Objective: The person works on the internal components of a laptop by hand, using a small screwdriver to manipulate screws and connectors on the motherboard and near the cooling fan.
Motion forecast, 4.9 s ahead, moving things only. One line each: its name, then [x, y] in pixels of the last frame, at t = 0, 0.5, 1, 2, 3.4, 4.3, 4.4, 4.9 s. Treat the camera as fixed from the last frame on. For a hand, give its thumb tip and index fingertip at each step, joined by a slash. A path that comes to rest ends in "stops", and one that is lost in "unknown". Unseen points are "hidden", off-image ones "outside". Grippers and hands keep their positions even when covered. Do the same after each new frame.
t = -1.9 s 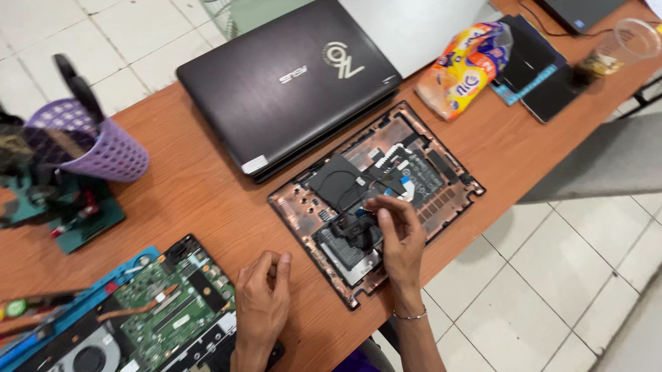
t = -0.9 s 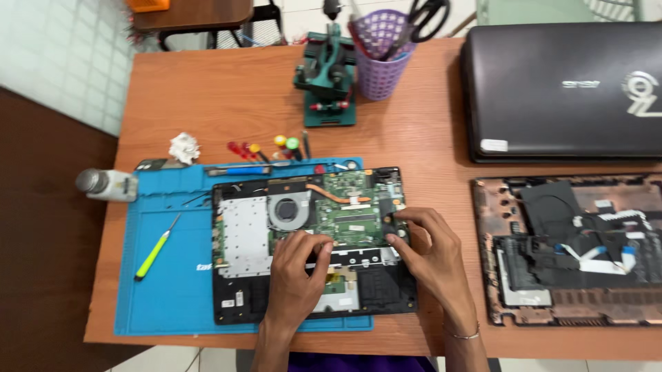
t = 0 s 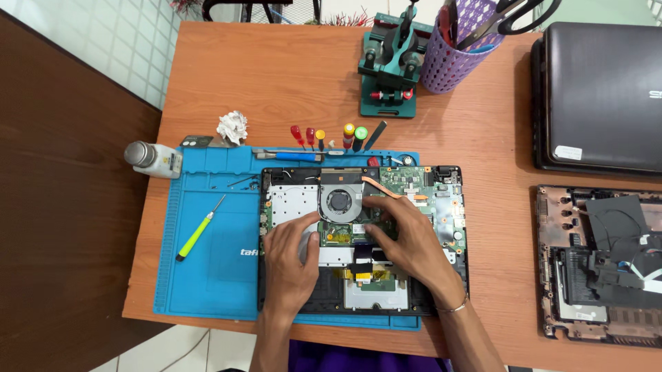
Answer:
left hand: [315, 235]/[317, 218] [314, 234]/[317, 220] [319, 232]/[317, 212] [328, 231]/[329, 223] [308, 243]/[309, 233] [291, 239]/[289, 226] [308, 236]/[306, 221] [318, 231]/[318, 220]
right hand: [366, 230]/[367, 201] [351, 228]/[352, 221] [358, 224]/[360, 221] [354, 234]/[355, 225] [321, 230]/[319, 218] [332, 232]/[324, 222] [336, 229]/[332, 218] [361, 219]/[360, 208]

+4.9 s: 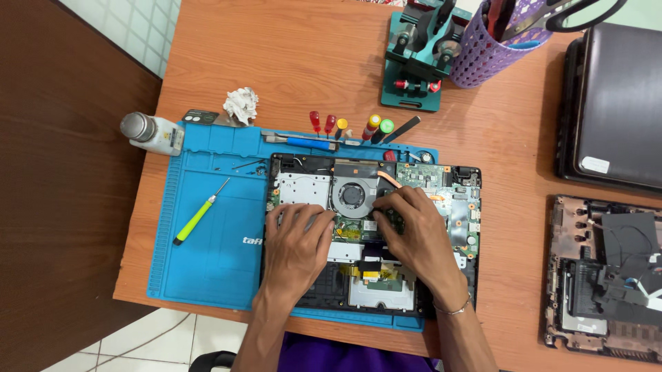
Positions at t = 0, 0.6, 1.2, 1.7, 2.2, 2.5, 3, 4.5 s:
left hand: [329, 226]/[330, 215] [338, 242]/[335, 214] [347, 245]/[333, 214] [344, 246]/[334, 213] [331, 229]/[334, 220] [321, 216]/[320, 211] [309, 178]/[310, 165] [319, 173]/[322, 167]
right hand: [377, 218]/[377, 206] [373, 235]/[378, 219] [368, 240]/[373, 219] [367, 239]/[373, 220] [364, 231]/[369, 218] [348, 218]/[351, 197] [337, 196]/[344, 189] [342, 187]/[345, 178]

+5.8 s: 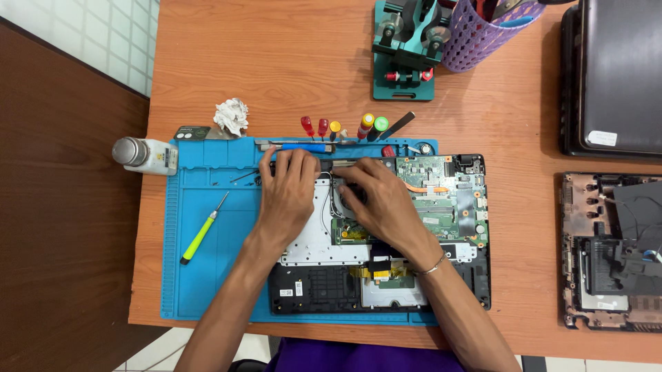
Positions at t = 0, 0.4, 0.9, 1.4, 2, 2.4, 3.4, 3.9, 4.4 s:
black and white antenna wire pair: [328, 207] [329, 209] [326, 206] [244, 199] [299, 157] [320, 180] [294, 105] [321, 133] [340, 113]
left hand: [311, 174]/[314, 170] [321, 178]/[320, 175] [320, 188]/[323, 183] [282, 171]/[281, 164] [246, 170]/[255, 161] [263, 168]/[265, 157] [291, 153]/[284, 155] [290, 160]/[286, 157] [345, 194]/[342, 176]
right hand: [340, 190]/[336, 172] [339, 192]/[335, 172] [342, 193]/[337, 182] [328, 198]/[325, 178] [296, 160]/[295, 153] [294, 158]/[301, 155] [388, 188]/[386, 172] [459, 187]/[472, 159] [486, 171]/[483, 147]

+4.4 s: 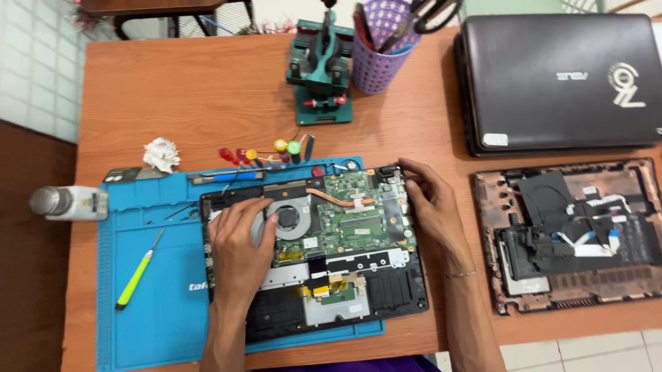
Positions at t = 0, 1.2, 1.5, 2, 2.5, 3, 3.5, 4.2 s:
opened laptop with exposed motherboard: [312, 251] [312, 251] [314, 250] [321, 250] [322, 248] [324, 242] stops
left hand: [274, 218]/[270, 202] [246, 232]/[240, 219] [220, 252]/[199, 238] [221, 248]/[206, 237] [203, 263]/[202, 250] [228, 261]/[198, 243] [220, 259]/[201, 248] [186, 264]/[190, 252]
right hand: [406, 182]/[400, 161] [409, 187]/[405, 166] [403, 187]/[403, 167] [403, 190]/[409, 165] [405, 187]/[411, 165] [383, 183]/[384, 168] [255, 263]/[224, 229] [250, 260]/[233, 222]

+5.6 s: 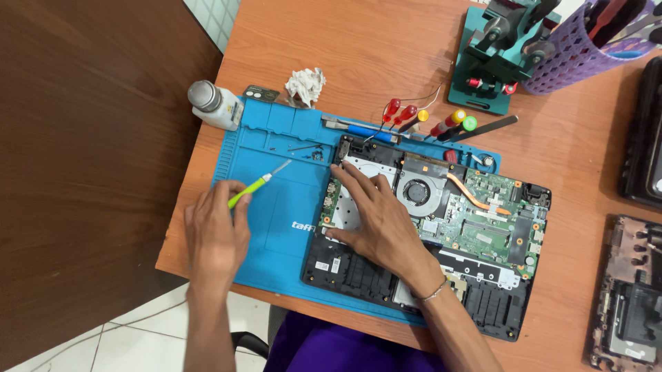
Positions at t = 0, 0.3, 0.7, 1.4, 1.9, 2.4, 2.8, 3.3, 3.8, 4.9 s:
green-handled small screwdriver: [254, 187] [295, 200] [301, 196] hidden hidden hidden hidden hidden hidden hidden
left hand: [247, 195]/[243, 192] [286, 208]/[282, 200] [289, 207]/[293, 201] [309, 206]/[316, 198] [314, 196]/[321, 186] [319, 197]/[326, 182] [323, 196]/[323, 193] [325, 191]/[328, 179] [323, 205]/[332, 188] [323, 199]/[328, 186]

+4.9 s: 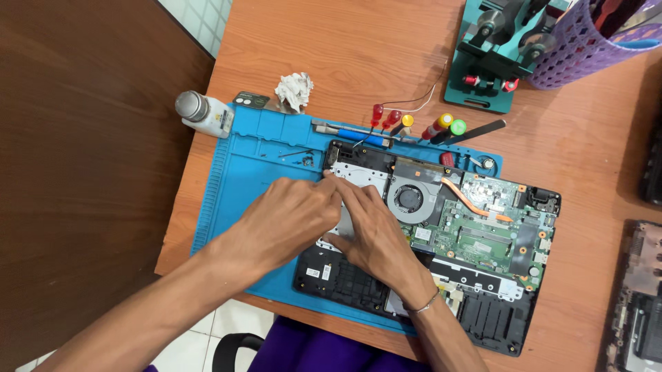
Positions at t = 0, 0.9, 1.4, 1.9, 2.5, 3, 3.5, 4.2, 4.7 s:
left hand: [310, 209]/[314, 196] [295, 216]/[302, 202] [267, 219]/[262, 215] [274, 222]/[263, 217] [385, 248]/[386, 239] [351, 226]/[350, 213] [380, 247]/[379, 227] [394, 254]/[394, 228] [392, 248]/[394, 220]
right hand: [330, 242]/[332, 173] [330, 244]/[330, 172] [346, 234]/[340, 180] [460, 262]/[474, 238] [524, 290]/[554, 266] [523, 288]/[554, 262] [523, 285]/[555, 256] stops

